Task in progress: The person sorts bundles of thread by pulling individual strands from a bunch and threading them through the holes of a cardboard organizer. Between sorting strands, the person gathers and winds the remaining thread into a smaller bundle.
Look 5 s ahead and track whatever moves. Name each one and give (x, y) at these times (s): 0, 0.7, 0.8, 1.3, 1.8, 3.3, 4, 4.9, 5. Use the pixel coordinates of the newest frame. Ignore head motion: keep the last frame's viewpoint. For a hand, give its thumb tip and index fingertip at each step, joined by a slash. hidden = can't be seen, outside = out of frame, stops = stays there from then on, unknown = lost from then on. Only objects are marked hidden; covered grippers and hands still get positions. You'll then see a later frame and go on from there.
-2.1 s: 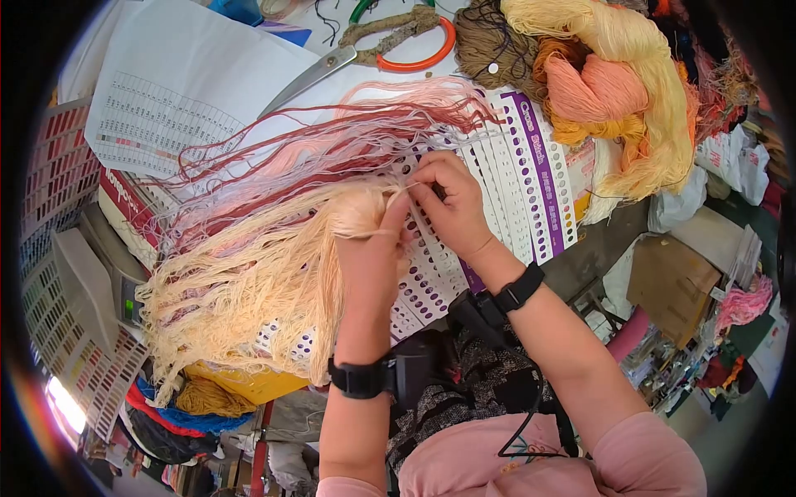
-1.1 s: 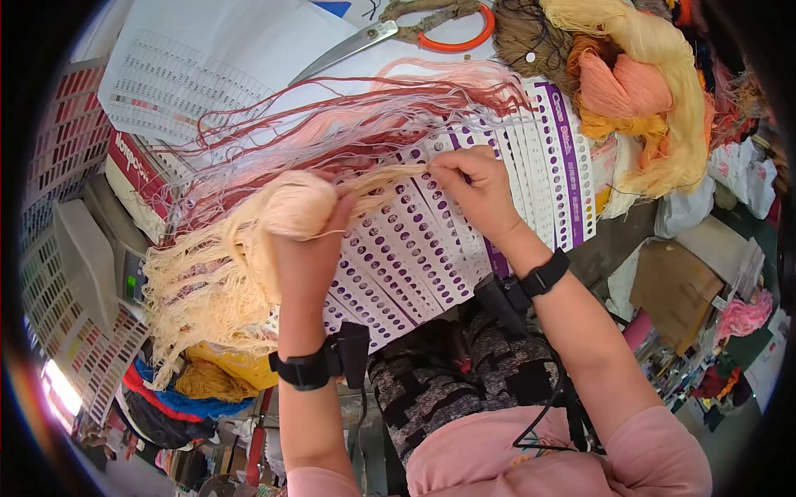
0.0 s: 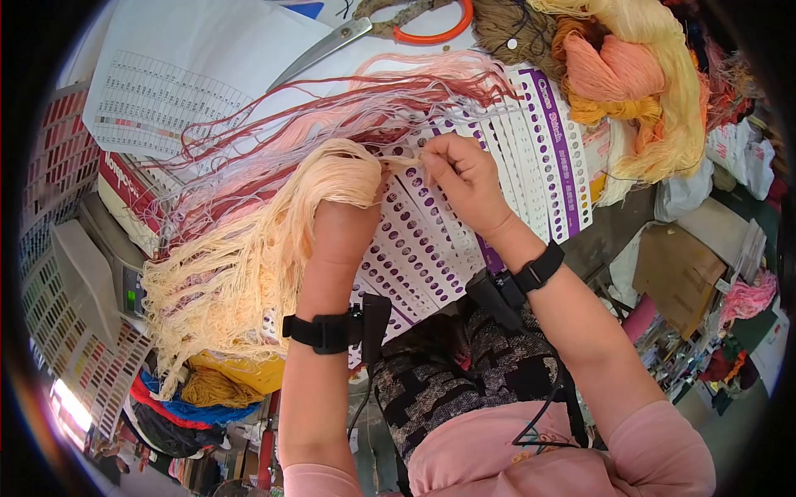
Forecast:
cream thread bundle: (338, 174) (228, 474) outside outside outside outside outside (214, 431) (214, 435)
white and purple perforated organizer cards: (458, 217) (432, 241) stops
left hand: (379, 175)/(377, 166) (185, 468)/(204, 461) outside outside outside unknown
right hand: (428, 157)/(425, 160) (430, 206)/(427, 173) (391, 369)/(387, 345) outside unknown

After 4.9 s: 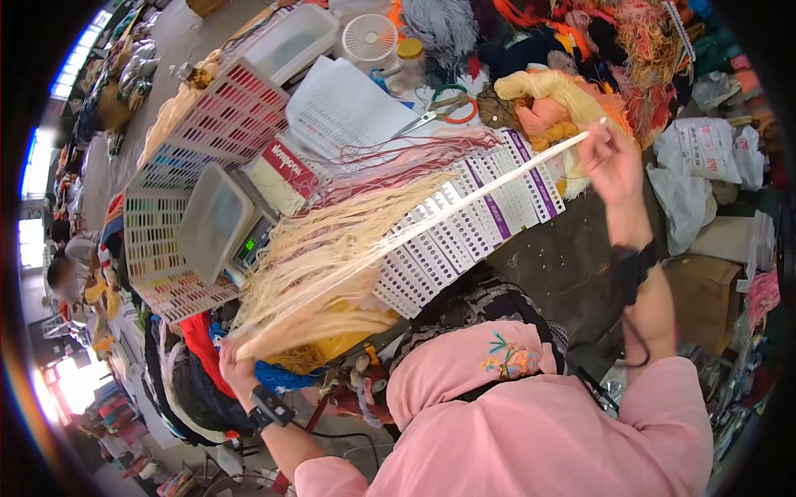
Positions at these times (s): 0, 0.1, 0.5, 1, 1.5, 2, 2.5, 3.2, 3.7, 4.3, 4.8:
cream thread bundle: (292, 333) (280, 354) (332, 232) (447, 175) (451, 168) (458, 167) (316, 238) (364, 289) (313, 366) (278, 400) (280, 403)
cream thread strand: (429, 224) (451, 206) (505, 165) (542, 138) (539, 142) (519, 150) (368, 199) hidden hidden hidden hidden
white and purple perforated organizer cards: (466, 224) (466, 224) (466, 224) (489, 196) (492, 199) (494, 204) (475, 206) stops
left hand: (221, 343)/(219, 349) (230, 365)/(227, 353) (322, 220)/(323, 212) (478, 169)/(475, 174) (472, 166)/(472, 165) (476, 169)/(476, 168) (257, 212)/(263, 206) (344, 279)/(383, 250) (282, 351)/(333, 320) (286, 397)/(296, 375) (269, 393)/(288, 371)
right hand: (610, 123)/(610, 129) (634, 108)/(636, 115) (557, 111)/(553, 115) (493, 163)/(491, 156) (481, 177)/(478, 160) (483, 170)/(479, 159) (475, 172)/(474, 159) (392, 280)/(391, 284) (335, 361)/(336, 366) (302, 399)/(304, 404) (305, 384)/(301, 387)

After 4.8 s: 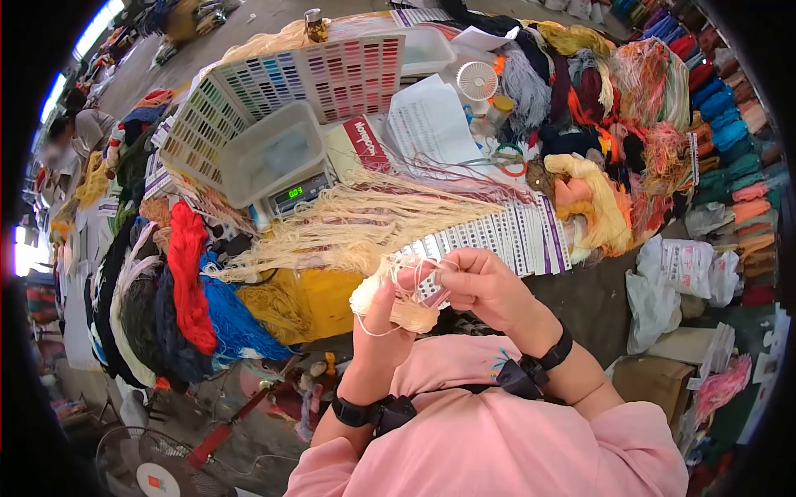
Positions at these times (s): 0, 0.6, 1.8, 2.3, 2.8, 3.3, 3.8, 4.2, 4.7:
cream thread bundle: (388, 296) (401, 295) (396, 284) (329, 277) (460, 208) (502, 207) (501, 207) (513, 203) (384, 208)
cream thread strand: hidden hidden (468, 290) (549, 231) (596, 195) (575, 210) (571, 213) (570, 210) (422, 212)
white and purple perforated organizer cards: (498, 241) (498, 241) (498, 241) (498, 241) (498, 241) (519, 243) (520, 240) (521, 243) (509, 242)
left hand: (384, 279)/(414, 264) (380, 271)/(430, 262) (411, 268)/(431, 287) (242, 252)/(237, 255) (460, 192)/(462, 193) (519, 214)/(516, 215) (514, 212)/(514, 210) (526, 209)/(525, 209) (359, 160)/(357, 159)
right hand: (449, 269)/(435, 275) (437, 287)/(432, 290) (474, 297)/(473, 305) (647, 212)/(644, 216) (571, 200)/(570, 200) (534, 211)/(537, 204) (526, 217)/(527, 204) (530, 214)/(529, 206) (520, 216)/(523, 205)

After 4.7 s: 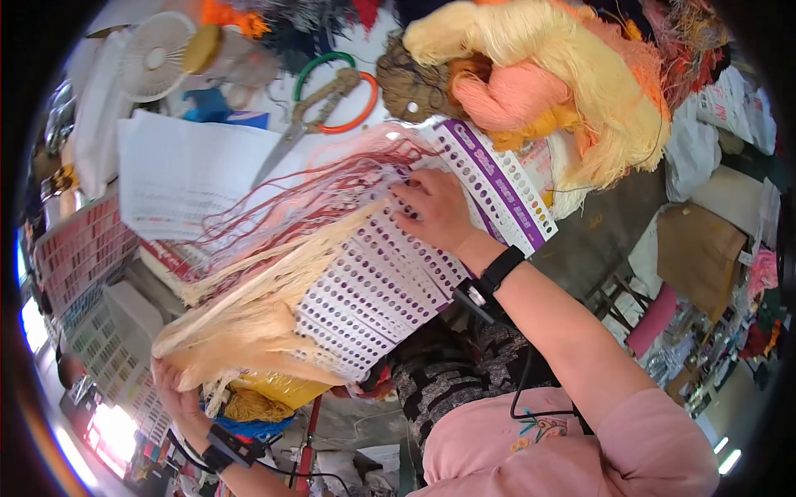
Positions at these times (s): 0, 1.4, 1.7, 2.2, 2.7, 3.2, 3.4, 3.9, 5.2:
cream thread bundle: (224, 345) outside outside outside outside outside outside outside (382, 206)
cream thread strand: hidden hidden hidden hidden hidden hidden hidden outside (546, 140)
white and purple perforated organizer cards: (417, 248) (351, 391) (351, 391) (351, 391) (351, 391) (351, 391) (351, 391) (351, 391) (451, 237)
left hand: (159, 365)/(159, 347) outside outside outside outside outside outside outside (436, 192)/(433, 190)
right hand: (402, 216)/(398, 191) outside outside outside outside outside outside outside (444, 178)/(447, 167)

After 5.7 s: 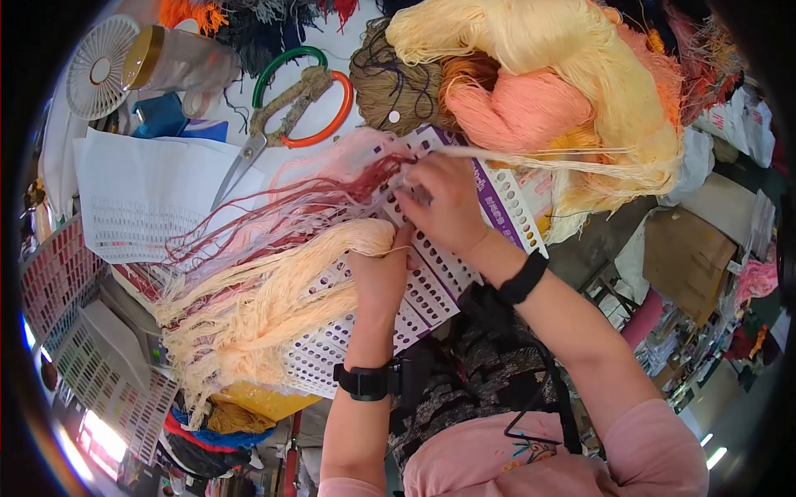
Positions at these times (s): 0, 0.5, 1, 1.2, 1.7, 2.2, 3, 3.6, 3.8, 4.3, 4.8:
cream thread bundle: (354, 239) (342, 229) (352, 221) (304, 215) (340, 219) (340, 221) (318, 251) (213, 347) (211, 389) outside outside
cream thread strand: (535, 159) (522, 169) (533, 170) (532, 171) (523, 169) (517, 173) (507, 181) (250, 277) hidden hidden hidden
white and purple perforated organizer cards: (429, 255) (425, 249) (428, 251) (422, 253) (428, 254) (424, 254) (422, 257) (403, 268) (393, 271) (371, 309) (362, 320)
left hand: (406, 228)/(404, 235) (386, 226)/(389, 221) (391, 214)/(396, 213) (333, 198)/(333, 191) (386, 214)/(386, 219) (385, 217)/(390, 212) (346, 263)/(360, 239) (149, 374)/(152, 354) (192, 425)/(195, 397) outside outside
right hand: (406, 194)/(413, 183) (409, 233)/(405, 198) (416, 240)/(407, 201) (417, 238)/(408, 204) (420, 226)/(411, 204) (406, 243)/(394, 205) (418, 215)/(407, 202) (396, 231)/(394, 201) (433, 244)/(426, 201) (417, 322)/(408, 297) outside

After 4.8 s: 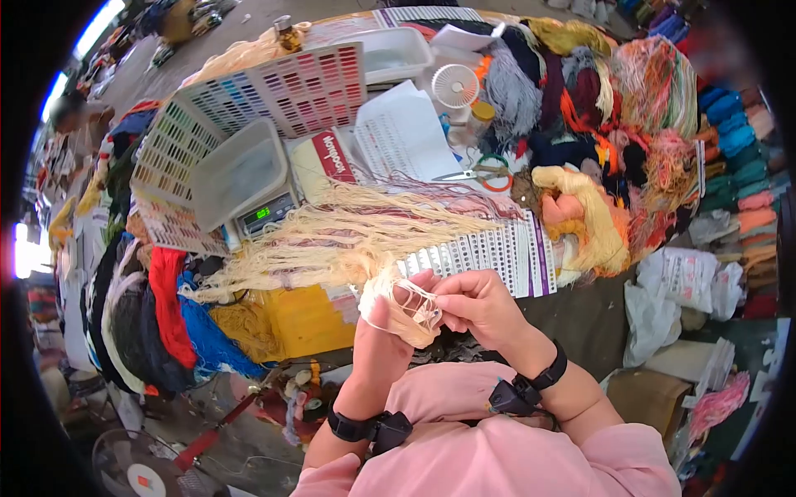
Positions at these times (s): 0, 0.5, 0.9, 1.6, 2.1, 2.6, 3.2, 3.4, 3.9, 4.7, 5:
cream thread bundle: (393, 304) (318, 349) (292, 360) (292, 350) (307, 346) (316, 348) (326, 346) (330, 345) (325, 347) (336, 328) (344, 327)
left hand: (383, 289)/(419, 274) (334, 342)/(354, 326) (312, 354)/(323, 336) (312, 342)/(312, 324) (319, 335)/(336, 321) (334, 342)/(337, 334) (330, 332)/(355, 323) (312, 331)/(362, 312) (309, 332)/(364, 303) (349, 315)/(360, 300) (355, 314)/(371, 301)
right hand: (441, 300)/(434, 304) (376, 345)/(365, 348) (333, 364)/(331, 364) (341, 347)/(332, 342) (359, 336)/(352, 327) (361, 350)/(357, 343) (379, 322)/(376, 334) (385, 316)/(377, 332) (346, 342)/(354, 352) (385, 317)/(381, 331) (383, 325)/(374, 325)

